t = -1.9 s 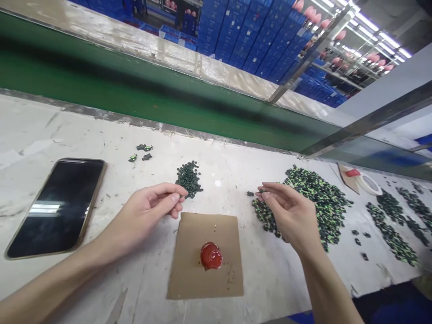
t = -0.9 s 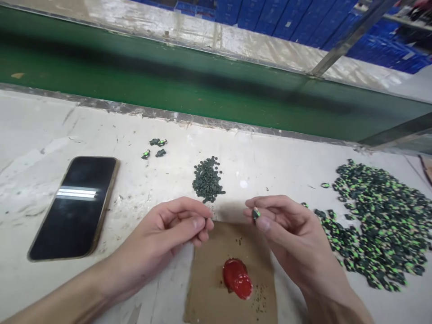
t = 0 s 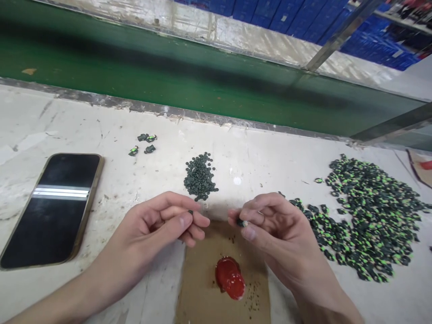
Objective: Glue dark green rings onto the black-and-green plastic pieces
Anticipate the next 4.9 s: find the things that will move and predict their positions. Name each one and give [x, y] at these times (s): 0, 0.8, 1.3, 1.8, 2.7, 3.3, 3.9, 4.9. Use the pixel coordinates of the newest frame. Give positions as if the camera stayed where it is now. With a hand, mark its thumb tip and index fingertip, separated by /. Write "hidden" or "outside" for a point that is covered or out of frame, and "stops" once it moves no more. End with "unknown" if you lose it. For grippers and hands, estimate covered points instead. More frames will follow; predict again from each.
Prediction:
black-and-green plastic piece: [242, 223] [222, 246] [220, 257] [229, 263] [229, 255] [222, 245] [219, 244] [217, 243]
small dark green ring: hidden [201, 228] [202, 229] [199, 243] [200, 242] [209, 246] [210, 243] hidden
left hand: [200, 213]/[206, 214] [202, 236]/[208, 233] [196, 234]/[214, 230] [206, 242]/[206, 242] [207, 237]/[204, 241] [208, 243]/[219, 248] [202, 242]/[229, 240] [205, 240]/[230, 241]
right hand: [240, 230]/[249, 213] [216, 249]/[220, 230] [217, 261]/[214, 232] [226, 269]/[227, 247] [225, 255]/[227, 246] [214, 254]/[230, 239] [219, 248]/[222, 241] [223, 245]/[230, 240]

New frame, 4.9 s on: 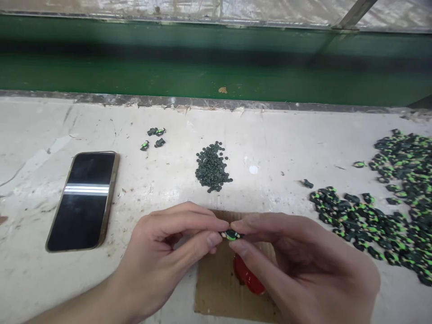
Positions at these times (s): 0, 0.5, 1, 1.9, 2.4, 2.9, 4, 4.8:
black-and-green plastic piece: [231, 235] [230, 235] [232, 238] [232, 237] [232, 243] [247, 240] [282, 296] [285, 297]
small dark green ring: hidden hidden hidden [224, 235] [224, 241] [224, 239] [236, 262] [235, 260]
left hand: [218, 232]/[245, 233] [220, 234]/[230, 234] [241, 226]/[228, 221] [221, 238]/[237, 241] [226, 244]/[236, 248] [227, 240]/[232, 244] [230, 258]/[234, 276] [232, 259]/[240, 280]
right hand: [238, 238]/[245, 233] [235, 236]/[241, 237] [233, 245]/[242, 247] [228, 239]/[234, 242] [228, 255]/[238, 252] [246, 244]/[250, 243] [291, 298]/[279, 305] [293, 300]/[284, 304]

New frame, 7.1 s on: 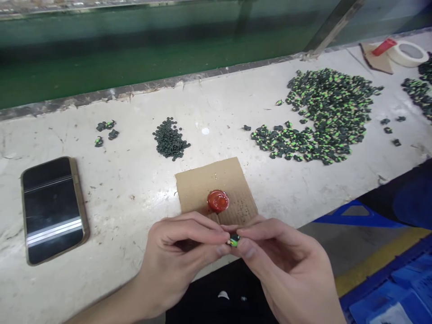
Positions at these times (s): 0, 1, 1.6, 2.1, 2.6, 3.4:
black-and-green plastic piece: [234, 240] [236, 243] [234, 244] [235, 245] [233, 249] [230, 251]
left hand: [230, 247]/[238, 247] [227, 240]/[236, 242] [229, 238]/[234, 249] [229, 240]/[235, 249] [232, 254]/[237, 249] [233, 253]/[244, 246]
right hand: [232, 236]/[237, 243] [241, 239]/[236, 240] [235, 242]/[237, 243] [236, 243]/[235, 242] [237, 252]/[239, 252] [236, 253]/[240, 251]

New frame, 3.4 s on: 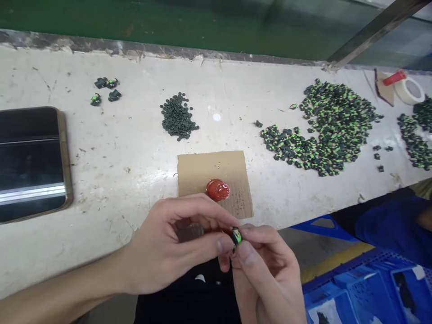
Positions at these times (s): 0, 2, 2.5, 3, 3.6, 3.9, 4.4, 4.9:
black-and-green plastic piece: [236, 236] [102, 102] stops
black-and-green plastic piece: hidden [258, 196] [244, 203] [243, 201] [242, 200] [235, 200] stops
small dark green ring: hidden [173, 149] [194, 177] [199, 194] hidden hidden hidden [193, 177]
left hand: [235, 239]/[255, 232] [173, 152]/[175, 151] [195, 188]/[203, 177] [206, 201]/[207, 187] [201, 185]/[207, 188] [201, 178]/[204, 176] [192, 174]/[202, 179] [198, 182]/[198, 182]
right hand: [237, 239]/[243, 238] [255, 197]/[256, 193] [240, 201]/[239, 197] unknown

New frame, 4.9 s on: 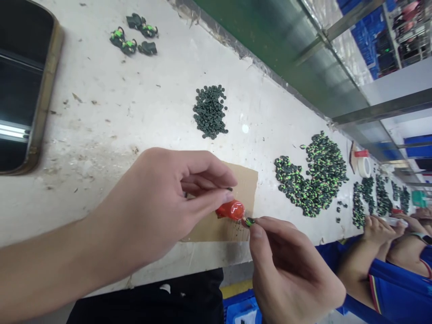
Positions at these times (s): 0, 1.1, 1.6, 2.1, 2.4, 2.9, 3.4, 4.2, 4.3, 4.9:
black-and-green plastic piece: [250, 221] [273, 231] [290, 250] [302, 267] [296, 262] [278, 258] [281, 259] [274, 256] [274, 256] [275, 261]
small dark green ring: [229, 190] hidden hidden hidden [275, 242] [280, 256] [278, 257] hidden hidden hidden
left hand: [231, 197]/[241, 201] [232, 197]/[247, 209] [264, 227]/[271, 238] [262, 247]/[275, 241] [292, 252]/[282, 244] [281, 265]/[308, 262] [274, 263]/[310, 263] [253, 257]/[315, 279] [256, 260]/[319, 284] [255, 260]/[292, 274]
right hand: [250, 224]/[256, 224] [279, 229]/[271, 225] [292, 242]/[286, 245] [302, 254]/[298, 257] [295, 254]/[309, 262] [278, 250]/[291, 264] [273, 250]/[293, 271] [264, 250]/[285, 269] [266, 253]/[285, 275] [275, 251]/[282, 262]

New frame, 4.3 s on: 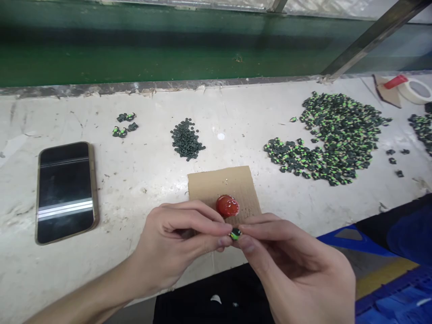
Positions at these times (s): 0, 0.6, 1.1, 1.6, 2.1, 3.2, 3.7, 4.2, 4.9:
black-and-green plastic piece: [235, 234] [239, 238] [236, 235] [237, 237] [236, 245] [237, 246] [238, 249] [238, 247] [151, 166]
left hand: [230, 241]/[245, 242] [230, 242]/[240, 241] [228, 231]/[228, 244] [229, 233]/[230, 246] [231, 242]/[240, 246] [228, 249]/[249, 238] [229, 254]/[252, 242] [223, 243]/[247, 237] [127, 147]/[129, 147]
right hand: [238, 235]/[240, 244] [245, 231]/[244, 237] [239, 232]/[241, 239] [240, 238]/[242, 243] [234, 244]/[240, 240] [239, 245]/[238, 239] unknown

